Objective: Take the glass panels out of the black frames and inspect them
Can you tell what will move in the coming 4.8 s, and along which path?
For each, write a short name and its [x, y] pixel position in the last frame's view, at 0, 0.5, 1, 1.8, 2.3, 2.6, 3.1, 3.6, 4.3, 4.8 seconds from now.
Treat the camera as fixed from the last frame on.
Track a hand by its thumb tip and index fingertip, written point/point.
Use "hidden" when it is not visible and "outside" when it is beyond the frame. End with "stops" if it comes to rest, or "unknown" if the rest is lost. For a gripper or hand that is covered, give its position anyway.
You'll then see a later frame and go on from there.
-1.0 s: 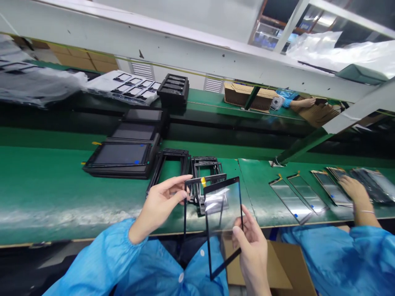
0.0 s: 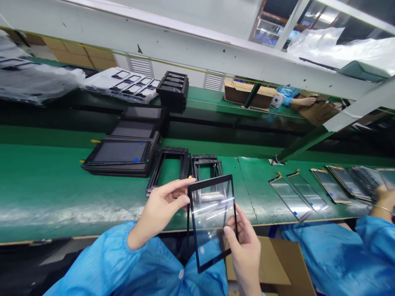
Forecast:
black-bordered glass panel: [214, 222] [210, 218] [212, 219] [211, 218] [208, 230] [206, 233] [201, 223] [202, 222] [192, 229] [204, 235]
thin black plastic frame: [210, 220] [212, 216] [209, 217] [211, 218] [207, 231] [206, 234] [201, 224] [202, 223] [192, 230] [204, 235]
left hand: [193, 196]/[195, 179] [193, 192]/[192, 175] [194, 192]/[193, 176] [193, 192]/[194, 177] [195, 203]/[196, 190] [192, 205]/[194, 194] [190, 203]/[188, 192] [186, 202]/[180, 191] [207, 213]/[217, 212] [203, 203]/[204, 200]
right hand: [226, 225]/[234, 207] [223, 223]/[231, 205] [224, 222]/[231, 206] [223, 224]/[231, 207] [236, 203]/[232, 190] [233, 203]/[229, 200] [237, 206]/[226, 213] [245, 207]/[234, 209] [219, 216]/[215, 205] [236, 201]/[223, 216]

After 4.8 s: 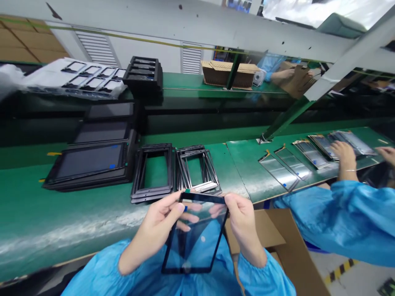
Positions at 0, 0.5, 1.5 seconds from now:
black-bordered glass panel: [195, 234] [199, 223] [149, 161]
thin black plastic frame: [195, 234] [199, 224] [150, 162]
left hand: [189, 202]/[192, 195] [187, 206]/[190, 190] [136, 171]/[144, 162]
right hand: [225, 191]/[214, 208] [238, 185]/[225, 183] [239, 174]/[240, 166]

